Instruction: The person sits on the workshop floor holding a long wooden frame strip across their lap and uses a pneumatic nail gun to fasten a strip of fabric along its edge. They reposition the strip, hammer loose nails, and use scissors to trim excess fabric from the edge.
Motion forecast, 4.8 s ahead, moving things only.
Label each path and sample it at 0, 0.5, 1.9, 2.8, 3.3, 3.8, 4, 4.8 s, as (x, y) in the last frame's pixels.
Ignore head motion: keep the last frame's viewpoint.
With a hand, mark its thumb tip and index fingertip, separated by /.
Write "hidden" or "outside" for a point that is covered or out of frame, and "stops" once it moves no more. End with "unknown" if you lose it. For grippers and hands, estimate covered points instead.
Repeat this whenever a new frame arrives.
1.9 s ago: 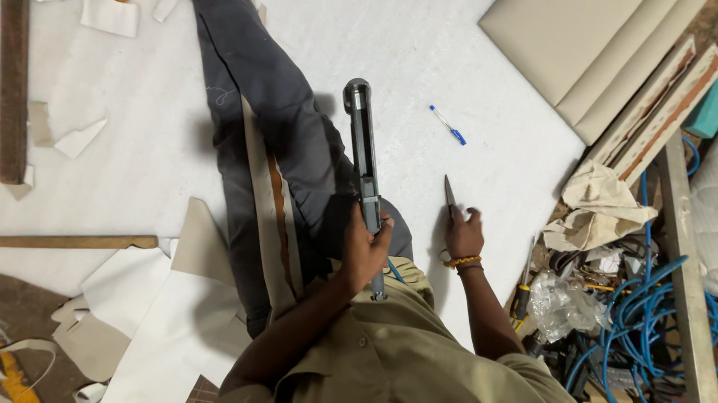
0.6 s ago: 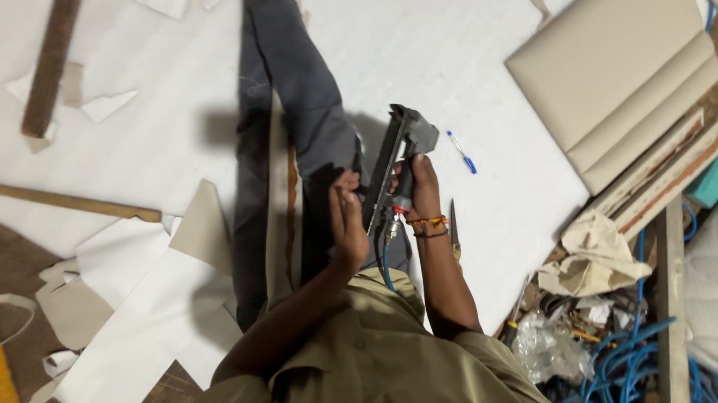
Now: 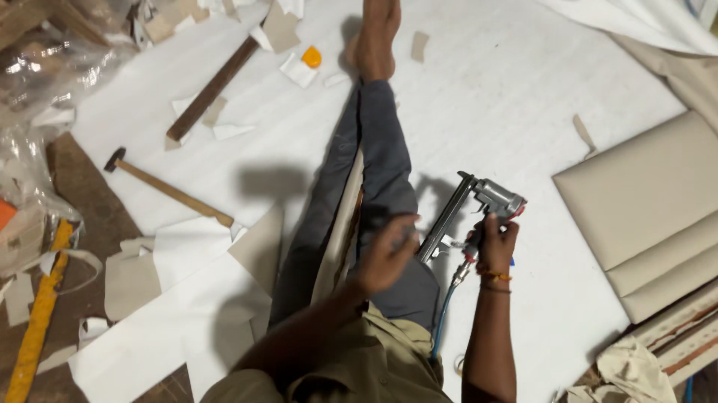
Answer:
grey pneumatic nail gun with red cap: (477, 213) (470, 235) (459, 236) (459, 236) (467, 237) (459, 281) (393, 278) (393, 283)
long wooden strip wrapped in beige fabric: (342, 229) (343, 236) (321, 242) (335, 234) (340, 242) stops
left hand: (412, 238)/(413, 221) (320, 258)/(325, 244) (324, 263)/(329, 230) (334, 287)/(341, 253) (329, 290)/(338, 252) (330, 291)/(337, 251) stops
right hand: (490, 210)/(497, 218) (478, 223)/(488, 233) (346, 271)/(347, 266) (468, 258)/(471, 259) (457, 244)/(471, 244) (461, 316)/(464, 303) (413, 312)/(404, 293) (413, 318)/(404, 301)

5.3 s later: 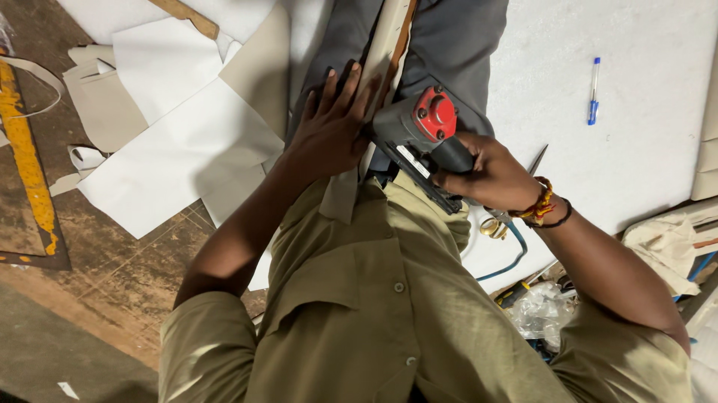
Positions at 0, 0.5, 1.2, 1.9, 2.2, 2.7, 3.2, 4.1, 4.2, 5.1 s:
grey pneumatic nail gun with red cap: (421, 140) (502, 134) (529, 110) (518, 115) (518, 115) (518, 115) (528, 109) (424, 157) (422, 158) (577, 109)
long wooden strip wrapped in beige fabric: (384, 62) (384, 67) (394, 54) (390, 57) (386, 46) (389, 57) (384, 52) (382, 56) (383, 53) (382, 59)
left hand: (371, 139)/(372, 76) (375, 142)/(364, 83) (382, 150)/(361, 100) (380, 177)/(350, 126) (377, 177)/(359, 130) (374, 172)/(353, 113) (362, 169)/(359, 119) (363, 168)/(369, 138) (364, 167)/(369, 139) (372, 179)/(353, 127)
right hand: (435, 181)/(426, 145) (506, 184)/(506, 151) (528, 103)/(523, 93) (525, 89)/(535, 73) (469, 87)/(474, 70) (537, 112)/(551, 115) (501, 114)/(514, 107) (453, 187)/(453, 174) (452, 187)/(450, 173) (557, 148)/(593, 117)

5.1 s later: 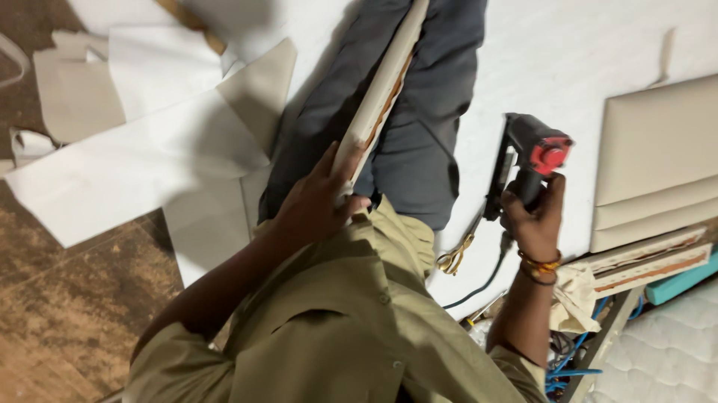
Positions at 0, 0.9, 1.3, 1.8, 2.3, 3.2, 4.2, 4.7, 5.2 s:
grey pneumatic nail gun with red cap: (525, 162) (486, 166) stops
long wooden strip wrapped in beige fabric: (381, 98) (374, 103) (361, 120) (360, 121) (366, 110) (357, 111) (500, 18) (502, 42) (439, 8)
left hand: (357, 200)/(348, 150) (318, 227)/(310, 158) (318, 229)/(310, 163) (313, 235)/(305, 167) (312, 244)/(298, 176) (281, 247)/(279, 178) (335, 164)/(311, 102) (323, 149)/(341, 122) (382, 124)/(395, 91)
right hand: (506, 193)/(532, 173) (333, 190)/(312, 167) (388, 97)/(366, 86) (398, 82)/(377, 70) (327, 203)/(306, 183) (438, 11)/outside outside (596, 19)/outside outside

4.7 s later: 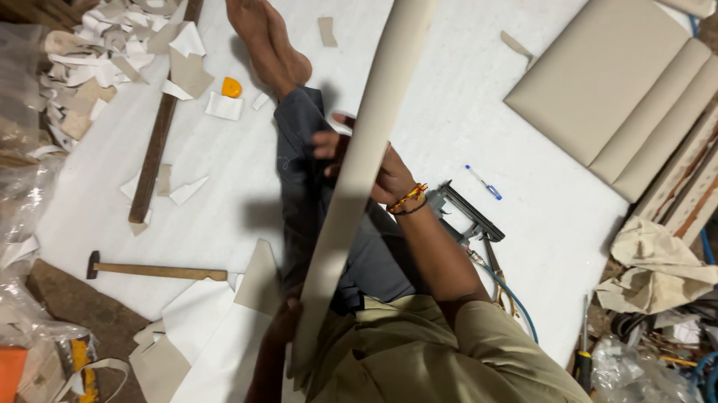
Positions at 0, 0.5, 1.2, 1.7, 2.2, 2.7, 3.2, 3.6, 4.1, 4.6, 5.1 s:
long wooden strip wrapped in beige fabric: (363, 168) (320, 175) (286, 211) (303, 203) (319, 200) (320, 200) (323, 199) (319, 200) (312, 190) (318, 195) (322, 199)
brass-handled scissors: (496, 274) (496, 274) (496, 274) (501, 283) (494, 339) (458, 308) (443, 296) (490, 286) (407, 141) (409, 156) (409, 156)
left hand: (314, 305)/(321, 274) (338, 262)/(336, 232) (300, 233)/(304, 215) (328, 241)/(319, 232) (342, 223)/(315, 209) (379, 244)/(376, 237) (379, 244)/(376, 244) (357, 243)/(358, 237) (373, 223)/(364, 238) (372, 228)/(365, 241) (366, 230)/(359, 241)
right hand: (377, 141)/(337, 119) (320, 130)/(324, 118) (522, 299)/(526, 300) (500, 315)/(500, 310) (499, 381)/(499, 378) (482, 341)/(480, 348) (467, 323)/(464, 333) (497, 315)/(505, 324) (393, 157)/(416, 151) (325, 202)/(326, 170) (397, 197)/(393, 186)

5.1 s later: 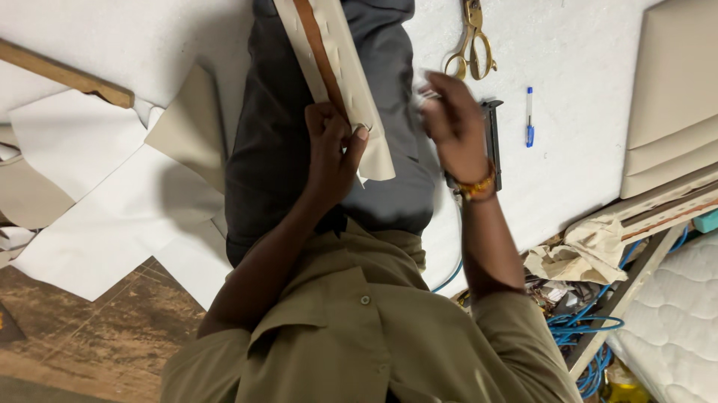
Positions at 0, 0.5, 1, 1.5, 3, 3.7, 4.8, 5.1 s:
grey pneumatic nail gun with red cap: (485, 140) (466, 138) (479, 176) (446, 158) (460, 193) (462, 191) (460, 198) (462, 200)
long wooden strip wrapped in beige fabric: (317, 45) (328, 57) (335, 54) (340, 44) (317, 42) (307, 13) (273, 123) (272, 132)
left hand: (365, 130)/(348, 138) (372, 126)/(355, 137) (381, 123)/(369, 123) (384, 123)/(379, 113) (355, 147)/(346, 140) (335, 140)/(343, 133) (448, 150)/(434, 136) (454, 133)/(441, 121)
right hand: (430, 104)/(434, 82) (432, 157)/(457, 150) (479, 214)/(479, 190) (460, 195)/(465, 174) (435, 201)/(448, 201) (435, 204)/(450, 204) (421, 206)/(443, 202) (442, 215)/(457, 210)

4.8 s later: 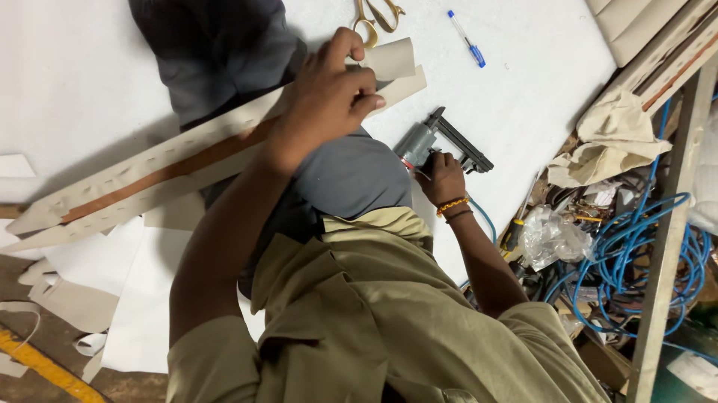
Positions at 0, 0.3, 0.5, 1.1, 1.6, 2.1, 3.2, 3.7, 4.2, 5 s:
grey pneumatic nail gun with red cap: (440, 146) (443, 146) (456, 148) (417, 131) (418, 136) (443, 161) (431, 169) stops
long wooden strip wrapped in beige fabric: (213, 154) (215, 162) (221, 161) (214, 171) (212, 167) (217, 155) (127, 51) (146, 81) (182, 94) (182, 93)
brass-handled scissors: (376, 13) (376, 13) (376, 13) (376, 13) (376, 13) (376, 13) outside (427, 73) (408, 202) (397, 176)
left hand: (382, 104)/(362, 97) (376, 85)/(359, 81) (373, 79)/(361, 75) (376, 78)/(362, 74) (373, 79)/(355, 78) (373, 117)/(361, 73) (290, 121)/(289, 115) (314, 164)/(303, 147) (320, 158)/(317, 155) (317, 151)/(319, 155)
right hand: (411, 171)/(428, 157) (434, 170)/(446, 159) (452, 177)/(452, 165) (426, 166)/(429, 152) (424, 171)/(424, 156) (423, 184)/(431, 170) (344, 32)/(369, 13) (443, 86)/(426, 93) (451, 233)/(433, 235) (426, 198)/(416, 211)

